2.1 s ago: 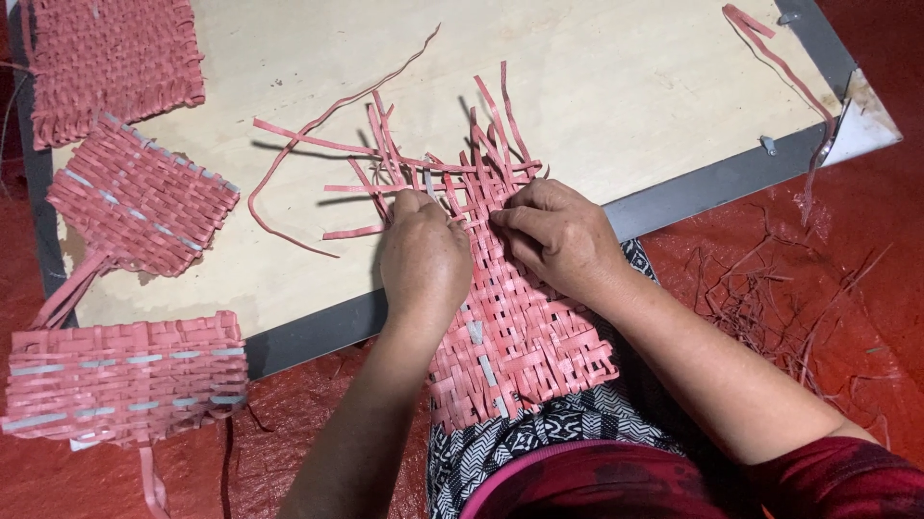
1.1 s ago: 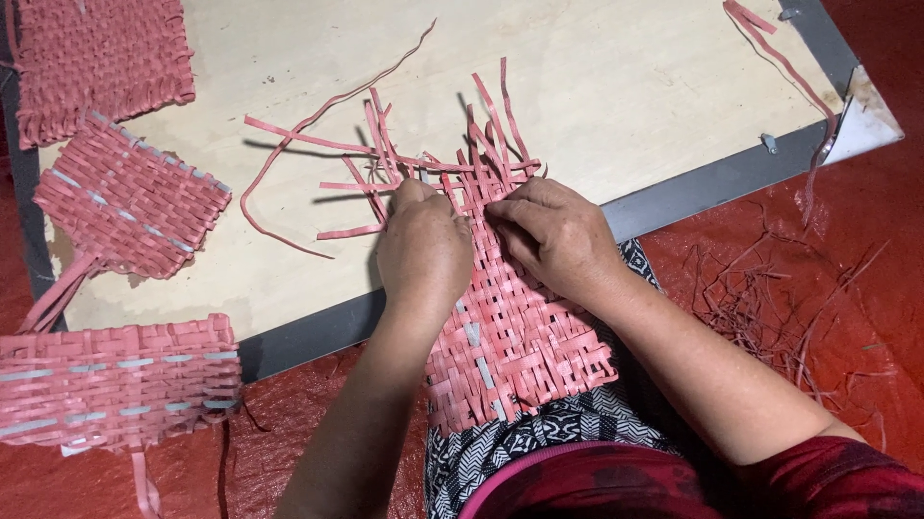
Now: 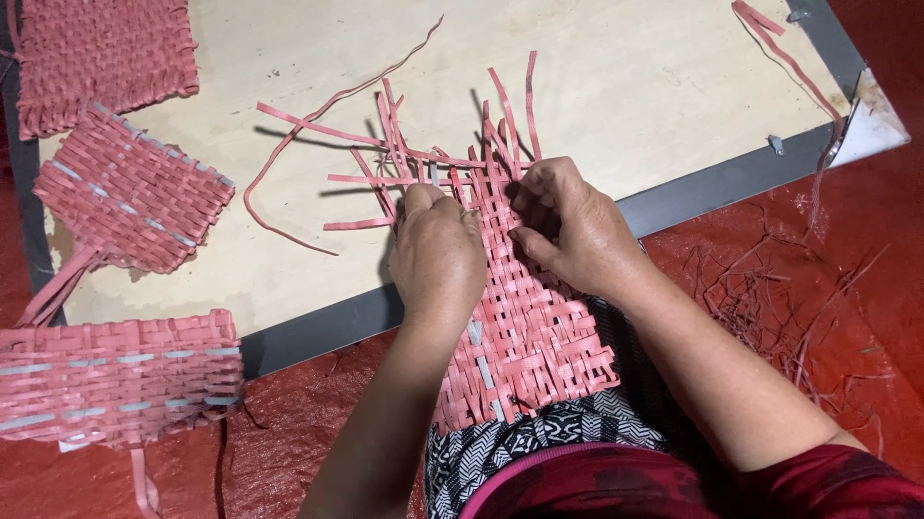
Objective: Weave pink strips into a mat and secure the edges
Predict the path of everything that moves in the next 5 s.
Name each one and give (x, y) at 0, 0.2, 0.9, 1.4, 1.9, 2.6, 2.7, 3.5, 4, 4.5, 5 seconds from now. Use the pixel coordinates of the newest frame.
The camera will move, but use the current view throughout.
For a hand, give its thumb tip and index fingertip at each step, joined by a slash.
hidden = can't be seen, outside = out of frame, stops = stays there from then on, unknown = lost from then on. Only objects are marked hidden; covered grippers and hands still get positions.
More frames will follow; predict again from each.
left hand: (470, 221)/(463, 232) (467, 220)/(460, 232) (475, 220)/(462, 231) (471, 222)/(462, 234) (474, 218)/(464, 227) (485, 220)/(472, 229) (483, 220)/(469, 231) (475, 220)/(464, 228) (480, 216)/(465, 223) (489, 209)/(477, 209) (469, 220)/(466, 223)
right hand: (523, 236)/(530, 185) (520, 235)/(530, 184) (565, 243)/(548, 201) (560, 253)/(550, 209) (551, 256)/(538, 217) (530, 225)/(515, 209) stops

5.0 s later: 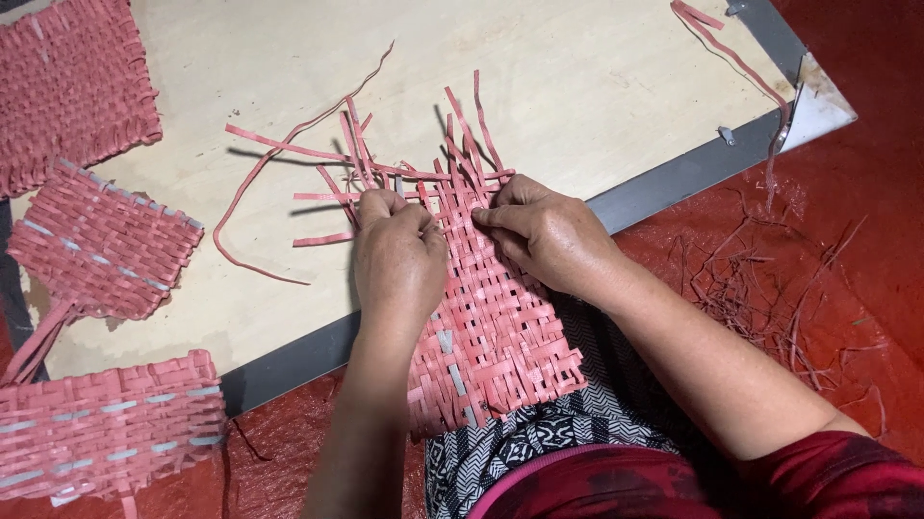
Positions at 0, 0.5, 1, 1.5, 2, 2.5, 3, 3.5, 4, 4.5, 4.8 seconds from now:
left hand: (433, 236)/(431, 239) (431, 239)/(427, 242) (430, 237)/(428, 245) (429, 238)/(426, 244) (429, 249)/(418, 230) (432, 238)/(427, 219) (444, 240)/(441, 219) (451, 240)/(440, 214) (457, 253)/(440, 217) (462, 255)/(447, 225) (424, 263)/(396, 222)
right hand: (493, 233)/(478, 221) (494, 235)/(478, 221) (485, 232)/(474, 226) (463, 227)/(470, 229) (453, 222)/(458, 220) (469, 218)/(479, 207) (491, 224)/(490, 219) (501, 232)/(498, 230) (531, 219)/(533, 217) (521, 218)/(519, 200) (506, 219)/(504, 209)

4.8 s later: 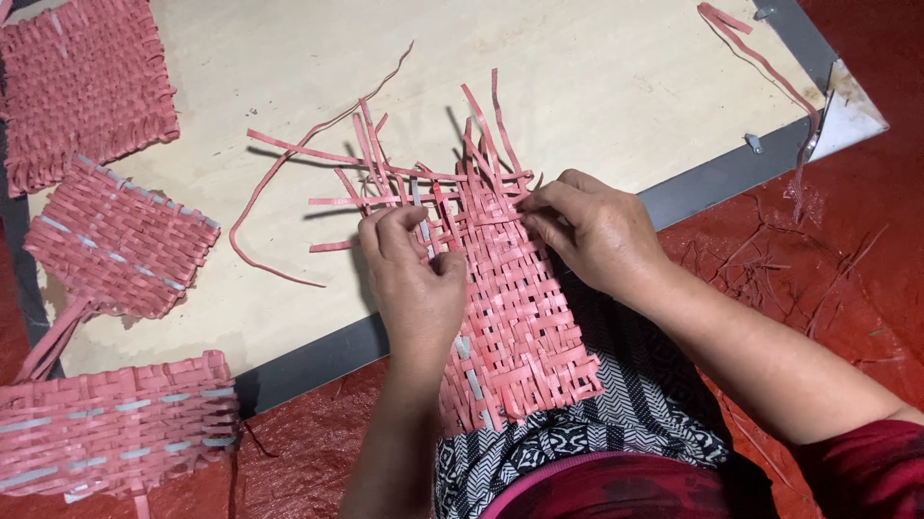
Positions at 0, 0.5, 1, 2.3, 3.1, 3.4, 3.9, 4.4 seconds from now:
left hand: (443, 262)/(417, 219) (468, 253)/(459, 230) (468, 258)/(455, 233) (454, 260)/(442, 214) (445, 262)/(434, 241) (445, 253)/(436, 245) (447, 254)/(437, 247) (454, 264)/(439, 250)
right hand: (528, 218)/(526, 208) (537, 221)/(543, 223) (526, 238)/(523, 224) (492, 223)/(489, 227) (484, 220)/(483, 221) (486, 223)/(480, 222) (483, 219)/(483, 221) (486, 234)/(487, 228)

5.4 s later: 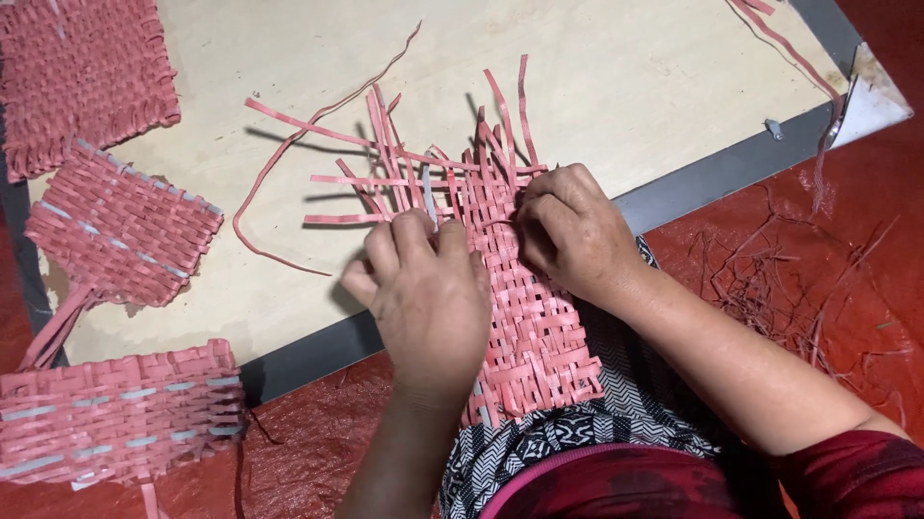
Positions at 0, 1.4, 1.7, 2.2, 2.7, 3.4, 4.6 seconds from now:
left hand: (472, 266)/(455, 241) (484, 213)/(490, 202) (480, 213)/(480, 213) (461, 212)/(445, 225) (461, 233)/(445, 244) (466, 233)/(455, 240) (468, 220)/(451, 217)
right hand: (525, 220)/(526, 217) (516, 212)/(512, 203) (509, 218)/(500, 179) (513, 209)/(500, 200) (512, 211)/(501, 208) (512, 215)/(506, 215) (518, 208)/(504, 203)

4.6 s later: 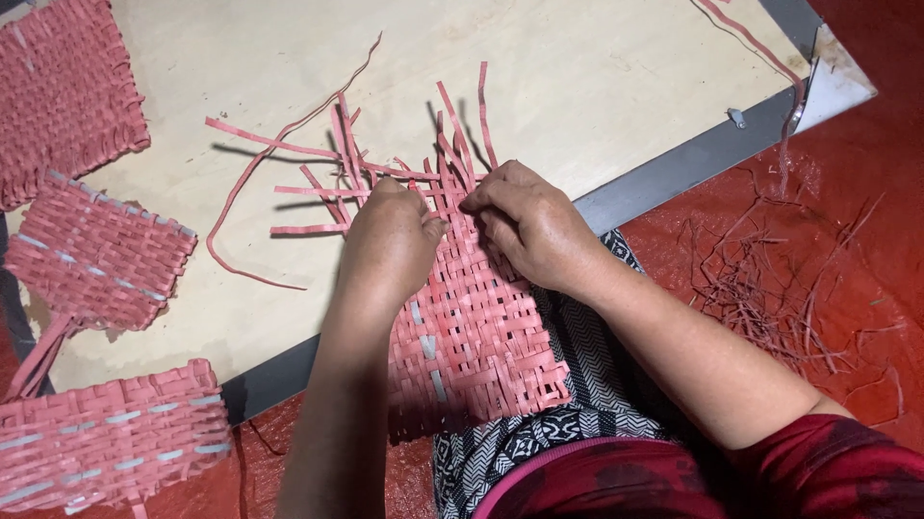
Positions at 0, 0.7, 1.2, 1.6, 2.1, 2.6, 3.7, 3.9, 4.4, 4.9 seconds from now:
left hand: (438, 229)/(422, 227) (450, 222)/(429, 223) (452, 215)/(432, 223) (447, 218)/(429, 229) (444, 218)/(430, 229) (444, 218)/(433, 227) (445, 214)/(437, 227) (449, 222)/(438, 226) stops
right hand: (485, 215)/(470, 211) (512, 203)/(479, 190) (505, 201)/(475, 187) (504, 203)/(475, 186) (503, 204)/(477, 188) (502, 202)/(476, 190) (505, 202)/(477, 188) (505, 200)/(478, 183) (522, 233)/(485, 210) (520, 236)/(480, 206)

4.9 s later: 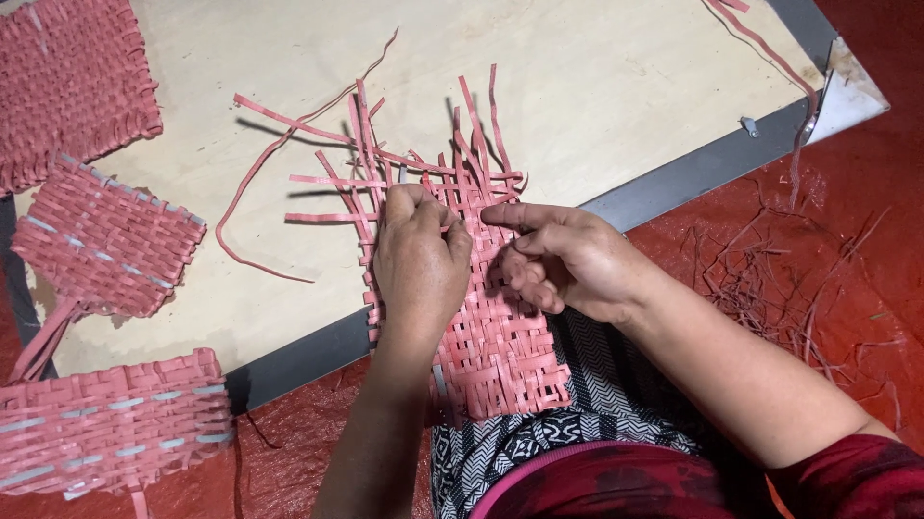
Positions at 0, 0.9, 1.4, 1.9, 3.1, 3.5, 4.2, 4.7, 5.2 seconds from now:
left hand: (457, 230)/(449, 233) (468, 227)/(459, 226) (470, 231)/(462, 234) (480, 231)/(471, 238) (463, 234)/(468, 232) (460, 231)/(467, 227) (460, 238)/(463, 234) (455, 236)/(457, 230) (453, 236)/(450, 230)
right hand: (526, 246)/(487, 215) (537, 260)/(510, 211) (538, 255)/(498, 220) (543, 251)/(520, 207) (518, 232)/(508, 220) (515, 235)/(510, 218) (522, 227)/(509, 208) (537, 224)/(518, 209) (510, 208)/(517, 212)

